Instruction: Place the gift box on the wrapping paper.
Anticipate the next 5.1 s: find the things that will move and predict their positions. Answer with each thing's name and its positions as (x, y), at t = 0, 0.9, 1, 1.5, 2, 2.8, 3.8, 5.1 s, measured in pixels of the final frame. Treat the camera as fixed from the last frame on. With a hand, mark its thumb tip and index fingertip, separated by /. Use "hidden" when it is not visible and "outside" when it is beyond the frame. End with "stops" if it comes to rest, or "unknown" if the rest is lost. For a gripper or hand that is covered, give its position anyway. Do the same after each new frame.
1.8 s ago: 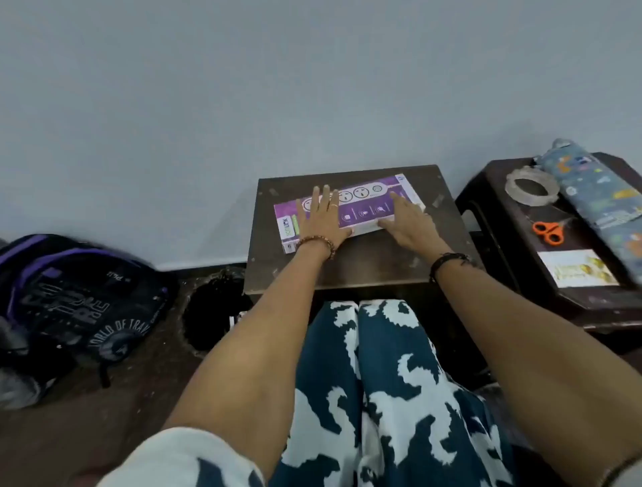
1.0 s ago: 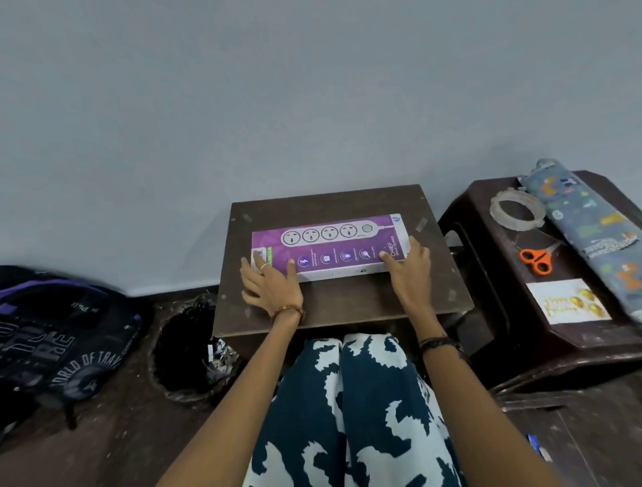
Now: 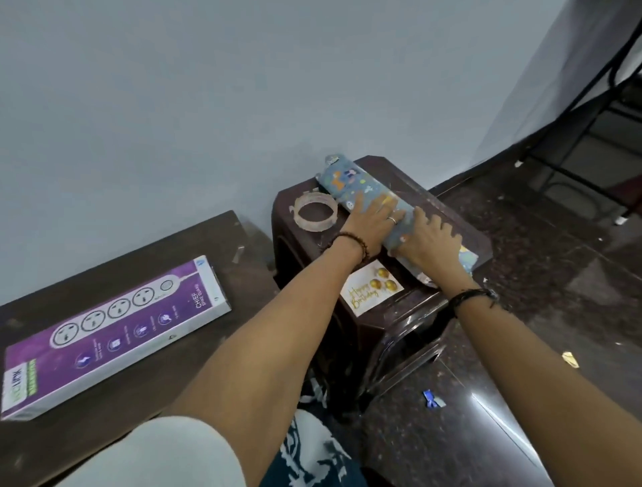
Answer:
purple and white power strip box: (115, 336) (115, 336) (115, 336) (115, 336) (115, 336) (204, 286) (80, 239) (19, 259)
blue patterned wrapping paper: (395, 217) (159, 224) (142, 261) (113, 302) (96, 289) (108, 324) (138, 351) (68, 388)
left hand: (385, 235)/(400, 206) (137, 244)/(161, 248) (107, 273)/(125, 274) (100, 303)/(97, 293) (94, 285)/(56, 296) (30, 328)/(29, 304) (116, 288)/(87, 272) outside
right hand: (392, 250)/(419, 214) (183, 267)/(210, 228) (148, 290)/(175, 263) (103, 327)/(142, 284) (81, 245)/(92, 247) (168, 287)/(222, 262) (98, 229)/(166, 160) (121, 271)/(40, 239)

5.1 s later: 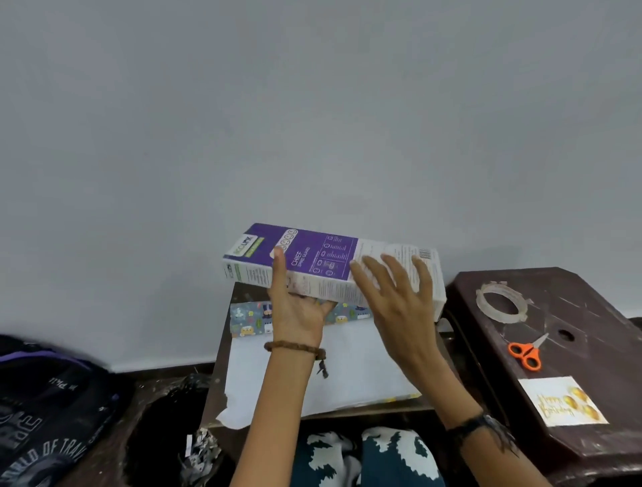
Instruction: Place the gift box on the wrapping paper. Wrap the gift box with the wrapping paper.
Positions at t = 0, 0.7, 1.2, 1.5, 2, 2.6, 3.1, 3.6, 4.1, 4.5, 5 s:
purple and white power strip box: (334, 266) (322, 344) (318, 378) (316, 342) (322, 410) (324, 390) (329, 364) (330, 351) (330, 341) (314, 309) (326, 331)
blue patterned wrapping paper: (333, 363) (329, 388) (316, 331) (316, 381) (329, 364) (328, 432) (333, 446) (333, 426) (336, 419) (325, 389) (327, 395)
left hand: (288, 253)/(298, 251) (317, 364)/(307, 352) (342, 406)/(353, 394) (349, 408)/(353, 401) (384, 438)/(376, 449) (394, 468)/(376, 485) (340, 348)/(337, 338) (332, 319)/(333, 302) (314, 277)/(320, 280) (323, 269)/(326, 271) (324, 259)/(330, 261)
right hand: (381, 297)/(363, 260) (388, 341)/(409, 335) (381, 357)/(401, 351) (372, 335)/(391, 337) (358, 397)/(348, 351) (343, 410)/(337, 348) (338, 389)/(337, 330) (337, 400)/(342, 340) (334, 380)/(335, 327) (318, 339)/(320, 302) (328, 371)/(335, 331)

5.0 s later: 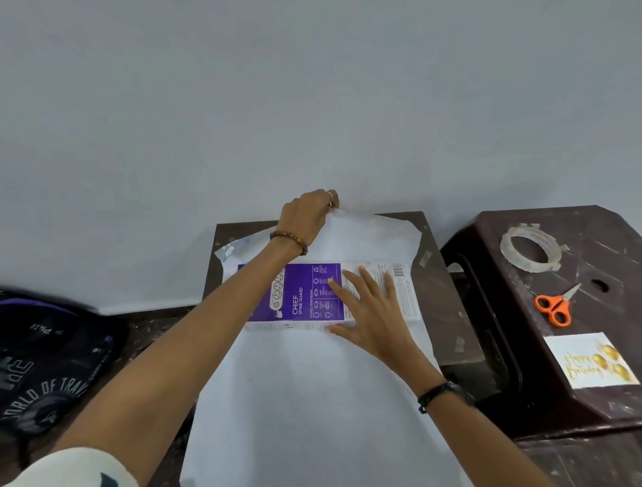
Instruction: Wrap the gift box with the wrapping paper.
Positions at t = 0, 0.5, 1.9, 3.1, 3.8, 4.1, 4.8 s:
purple and white power strip box: (327, 293) (346, 318) (325, 284) hidden hidden hidden hidden
blue patterned wrapping paper: (326, 349) (335, 352) (333, 344) (335, 325) stops
left hand: (322, 198)/(330, 201) (331, 336)/(353, 311) (331, 324)/(331, 286) (312, 337)/(326, 319) (312, 382)/(318, 356) (318, 352)/(324, 326) (314, 351)/(316, 326)
right hand: (328, 327)/(336, 282) (356, 339)/(362, 309) (362, 269)/(354, 265) (367, 324)/(357, 316) (352, 303)/(340, 275) (352, 300)/(340, 274) (361, 302)/(341, 277)

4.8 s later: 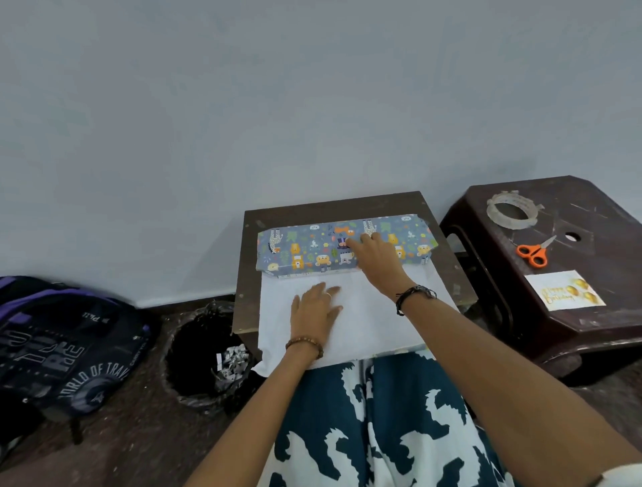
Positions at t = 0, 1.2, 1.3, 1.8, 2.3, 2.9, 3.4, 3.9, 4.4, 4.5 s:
left hand: (334, 298)/(334, 281) (298, 255)/(287, 244) (299, 256)/(288, 245) (358, 316)/(375, 296) (365, 305)/(377, 293) (365, 304)/(364, 286) (364, 304)/(364, 289) (366, 304)/(366, 290) (363, 304)/(360, 284) (363, 305)/(363, 289)
right hand: (371, 259)/(352, 240) (377, 258)/(414, 241) (378, 258)/(417, 239) (395, 255)/(432, 243) (392, 250)/(432, 236) (357, 263)/(342, 238) (351, 273)/(332, 249) (351, 282)/(334, 256) (344, 285)/(331, 261) (344, 283)/(331, 260)

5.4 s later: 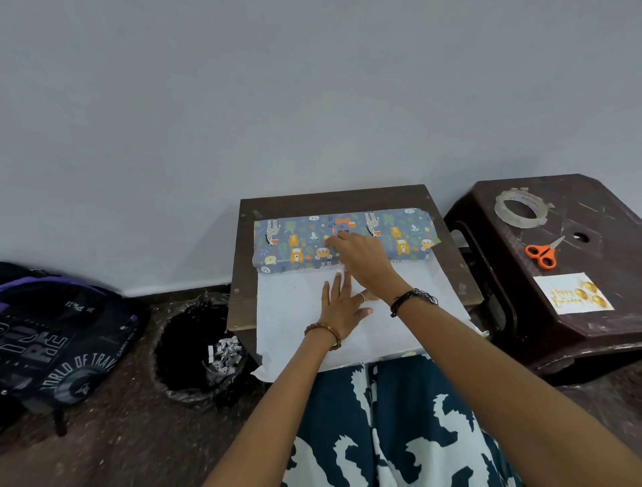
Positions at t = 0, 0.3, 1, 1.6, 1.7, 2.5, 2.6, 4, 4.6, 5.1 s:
left hand: (367, 303)/(369, 289) (366, 303)/(364, 293) (368, 316)/(375, 291) (335, 244)/(330, 230) (340, 246)/(335, 222) (338, 261)/(325, 220) (338, 263)/(323, 218) (341, 267)/(328, 219) (334, 267)/(327, 223) (344, 261)/(341, 226)
right hand: (342, 250)/(329, 239) (345, 249)/(328, 238) (341, 245)/(325, 237) (349, 264)/(338, 238) (345, 261)/(338, 226) (326, 215)/(335, 205) (351, 216)/(361, 207) (345, 226)/(354, 221) (343, 258)/(347, 221) (368, 258)/(370, 222)

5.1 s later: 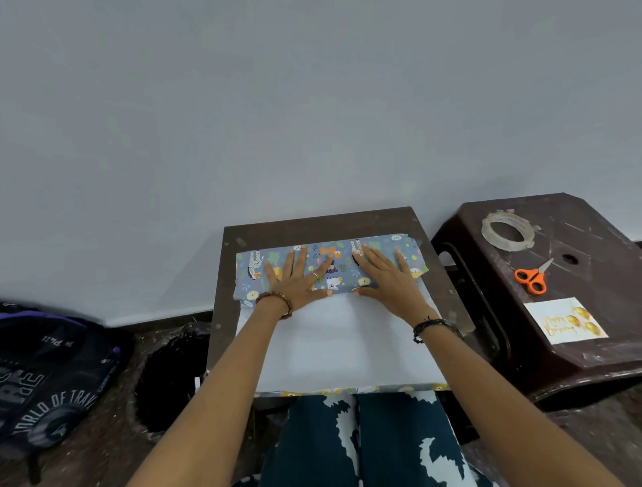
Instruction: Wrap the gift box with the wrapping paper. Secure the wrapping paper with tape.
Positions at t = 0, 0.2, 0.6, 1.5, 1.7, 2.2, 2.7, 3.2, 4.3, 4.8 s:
blue patterned wrapping paper: (334, 306) (334, 308) (334, 311) (342, 306) (341, 303) (337, 306) (314, 320) (315, 319) stops
roll of clear tape: (508, 230) (508, 230) (508, 230) (452, 208) (421, 222) (421, 227) stops
orange-handled scissors: (535, 276) (535, 276) (535, 276) (535, 276) (535, 276) (535, 276) (535, 276) (529, 274) (427, 288) (427, 288)
left hand: (330, 291)/(326, 254) (329, 289)/(327, 257) (334, 291)/(323, 256) (341, 289)/(318, 250) (340, 289)/(319, 251) (339, 289)/(321, 249) (316, 300)/(300, 256) (318, 302)/(301, 258) (318, 293)/(301, 272) (314, 288)/(305, 265)
right hand: (355, 287)/(356, 250) (361, 287)/(355, 250) (433, 253)/(428, 245) (444, 235)/(447, 229) (426, 254)/(425, 248) (424, 255)/(423, 261) (401, 262)/(413, 266) (492, 286)/(501, 280) (434, 268)/(421, 262) (423, 237)/(419, 232)

